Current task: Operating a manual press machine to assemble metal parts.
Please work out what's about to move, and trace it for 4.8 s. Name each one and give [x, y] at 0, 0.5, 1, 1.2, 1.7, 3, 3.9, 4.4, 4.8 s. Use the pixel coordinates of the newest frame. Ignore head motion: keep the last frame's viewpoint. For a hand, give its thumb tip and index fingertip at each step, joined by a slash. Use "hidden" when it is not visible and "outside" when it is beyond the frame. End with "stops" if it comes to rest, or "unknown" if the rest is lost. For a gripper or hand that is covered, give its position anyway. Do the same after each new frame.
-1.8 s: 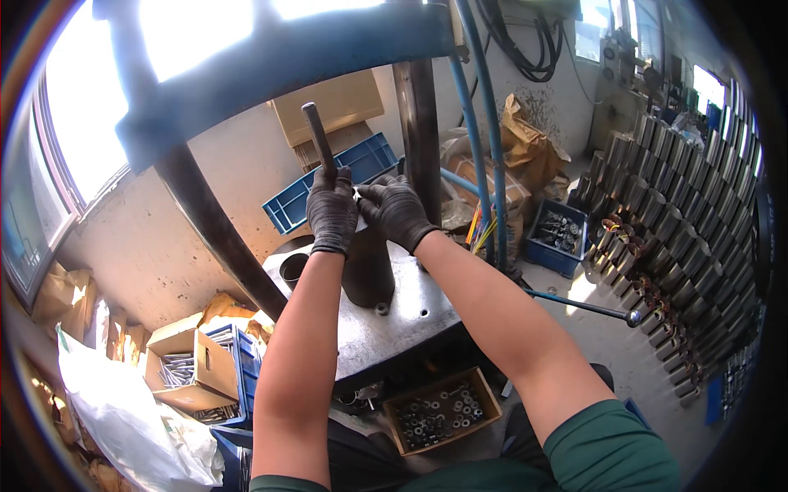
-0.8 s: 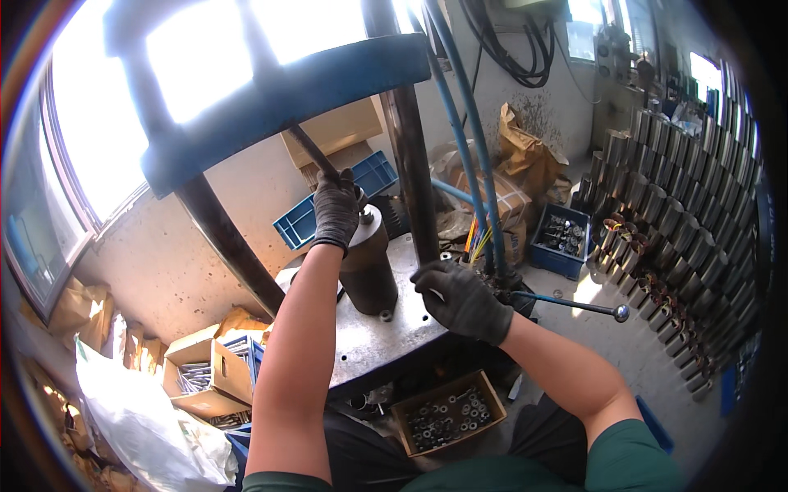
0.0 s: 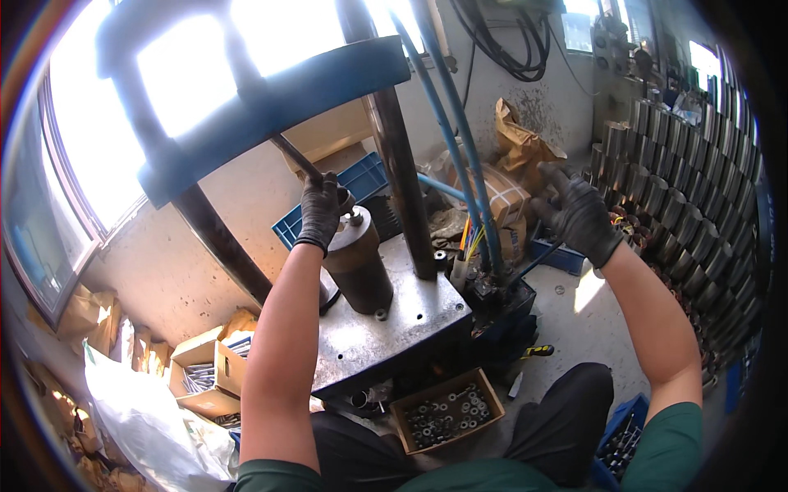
short steel tube: [298, 159] [323, 135] [320, 137] [320, 135] [321, 140] [322, 139] [321, 139] [323, 140] [322, 145]
press lever with ball knob: [539, 258] [547, 267] [553, 315] [554, 321] [555, 313] [554, 313] [557, 314] [546, 269] [541, 246]
left hand: [333, 171]/[331, 177] [345, 160]/[343, 163] [343, 161]/[341, 166] [344, 161]/[342, 167] [344, 163]/[343, 169] [345, 162]/[343, 170] [345, 162]/[343, 171] [346, 164]/[344, 171] [348, 173]/[348, 173]
right hand: [539, 205]/[544, 175] [559, 233]/[557, 223] [580, 362]/[583, 356] [583, 378]/[589, 366] [589, 356]/[580, 342] [586, 358]/[580, 349] [589, 360]/[585, 353] [558, 216]/[560, 209] [520, 176]/[537, 176]

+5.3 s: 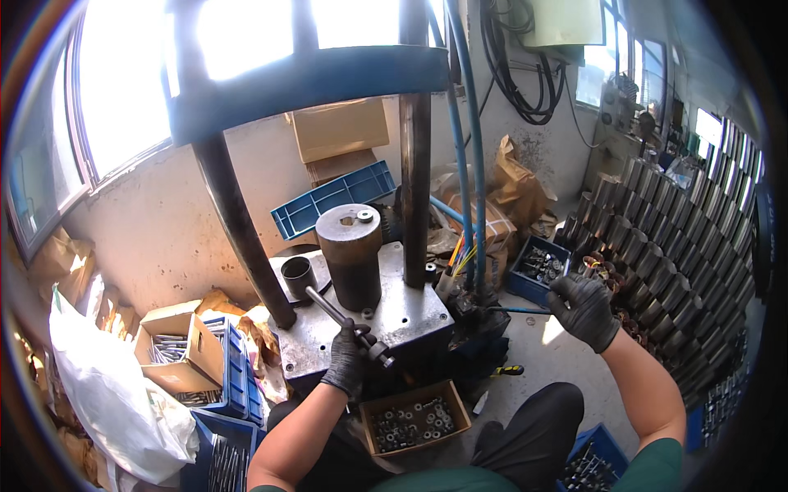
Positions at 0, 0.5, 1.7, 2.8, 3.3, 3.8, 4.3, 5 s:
short steel tube: [327, 307] [341, 327] stops
assembled rotor shaft with bearings: [374, 348] [386, 375] [412, 379] [523, 370] [580, 462] hidden hidden hidden
press lever with ball knob: [526, 311] [541, 319] stops
left hand: [347, 316]/[365, 326] [369, 343]/[380, 356] [413, 374]/[409, 359] [327, 314]/[327, 303] [324, 307]/[316, 300] [321, 311]/[320, 306] [244, 359]/[243, 345] outside
right hand: [549, 295]/[554, 289] [450, 392]/[449, 384] [440, 374]/[435, 368] [514, 416]/[511, 397] [570, 460]/[569, 463] [578, 483]/[574, 486] [590, 385]/[589, 374] [494, 362]/[489, 366]

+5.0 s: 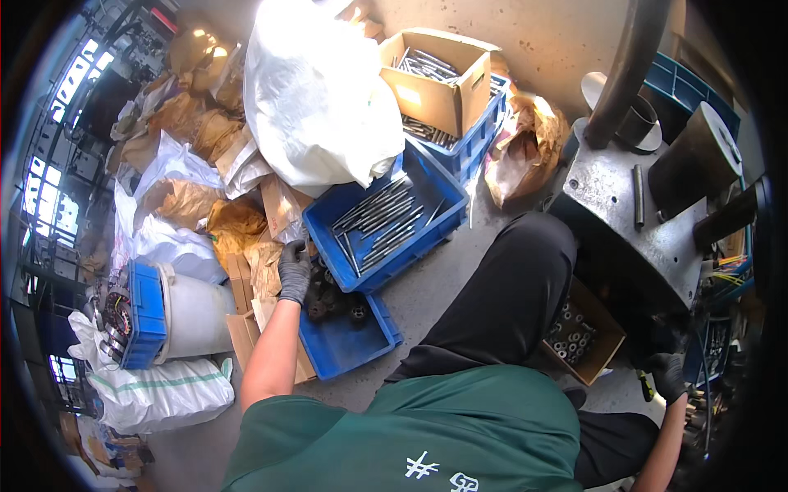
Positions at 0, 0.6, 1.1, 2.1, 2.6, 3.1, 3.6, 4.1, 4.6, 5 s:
dark round rotor core: [357, 315] [357, 315] [353, 315] [344, 316] [597, 180] [654, 255] [647, 259] [647, 261] [648, 261] [674, 207]
dark blue cloth: [655, 348] [655, 348] [655, 348] [655, 348] [655, 348] [655, 348] [642, 343] [642, 335] [673, 347] [696, 349]
left hand: [302, 253]/[300, 243] [333, 317]/[335, 317] [357, 306]/[363, 307] [344, 311]/[334, 298] [602, 196]/[610, 154] [660, 264]/[676, 240] [651, 271]/[664, 239] [653, 271]/[654, 251] [654, 266]/[653, 252] [689, 233]/[684, 222]
right hand: [650, 367]/[646, 364] [658, 367]/[658, 363] [655, 373]/[654, 372] [650, 376]/[651, 363] [644, 375]/[648, 361] [617, 349]/[620, 339] [650, 346]/[649, 347] [660, 333]/[655, 330] [690, 348]/[691, 339] [708, 358]/[707, 343]

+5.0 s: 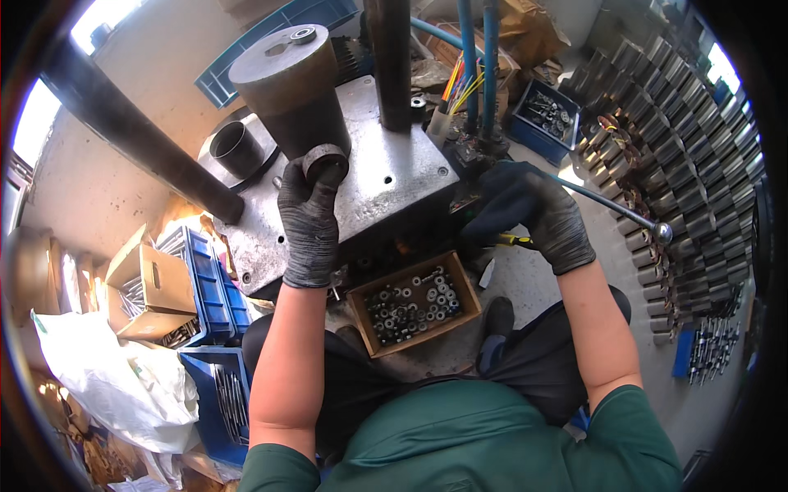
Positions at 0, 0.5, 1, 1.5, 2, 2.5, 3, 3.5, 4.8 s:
dark round rotor core: [325, 162] [439, 234] [439, 235] [440, 235] [440, 235] [436, 232] [431, 229] hidden [379, 201]
dark blue cloth: [502, 203] [483, 204] [422, 232] [438, 226] [453, 217] [449, 209] [466, 206] [436, 228] [486, 205]
left hand: [345, 171]/[338, 165] [441, 244]/[430, 224] [448, 238]/[436, 210] [451, 248]/[442, 223] [438, 244]/[433, 221] [436, 246]/[438, 229] [426, 235]/[434, 230] [443, 260]/[450, 241] [386, 204]/[371, 183]
right hand: [532, 177]/[512, 170] [523, 188]/[503, 182] [431, 234]/[432, 211] [463, 229]/[448, 222] [488, 198]/[438, 200] [445, 230]/[440, 204] [462, 229]/[451, 200] [423, 257]/[434, 211] [484, 208]/[490, 180]

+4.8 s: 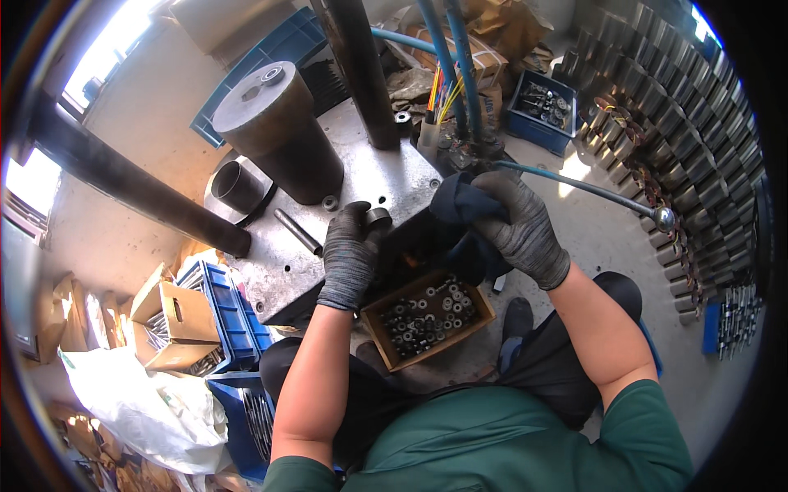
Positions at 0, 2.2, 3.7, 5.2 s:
dark round rotor core: [377, 221] [410, 234] [222, 100] [254, 85]
dark blue cloth: [465, 219] [482, 228] hidden hidden
left hand: [383, 223]/[366, 205] [420, 248]/[379, 201] [240, 119]/[224, 105] [253, 437]/[257, 436]
right hand: [473, 217]/[477, 188] [487, 195]/[490, 171] [434, 274]/[430, 252] [454, 293]/[447, 278]

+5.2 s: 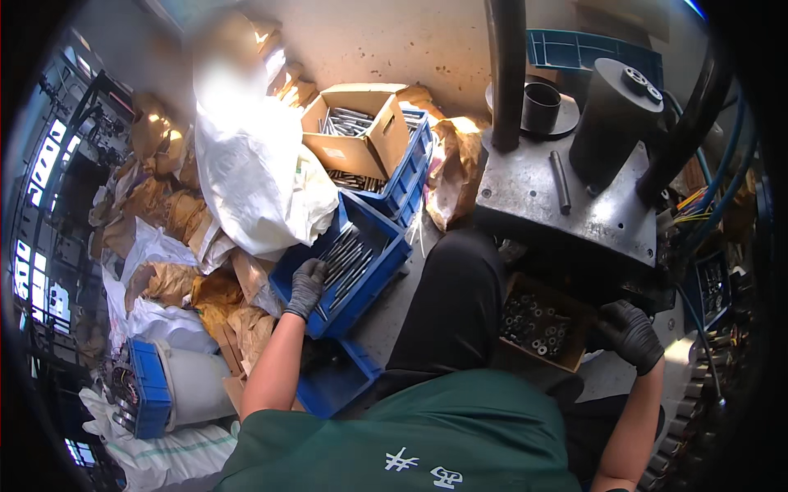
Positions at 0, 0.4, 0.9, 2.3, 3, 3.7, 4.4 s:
long steel shaft: hidden hidden hidden [592, 166] [586, 169] [560, 144] [565, 144]
small ball bearing: hidden hidden hidden hidden hidden [593, 254] [599, 209]
left hand: [325, 264]/[326, 266] [342, 299]/[333, 293] [334, 307]/[327, 303] [606, 180]/[612, 186] [600, 184]/[604, 192] [577, 153]/[580, 155] [581, 153]/[583, 154]
right hand: [599, 327]/[602, 313] [593, 341]/[593, 335] [573, 342]/[576, 334] [523, 335]/[526, 322] [520, 328]/[522, 317] [593, 266]/[596, 249] [600, 224]/[606, 215]

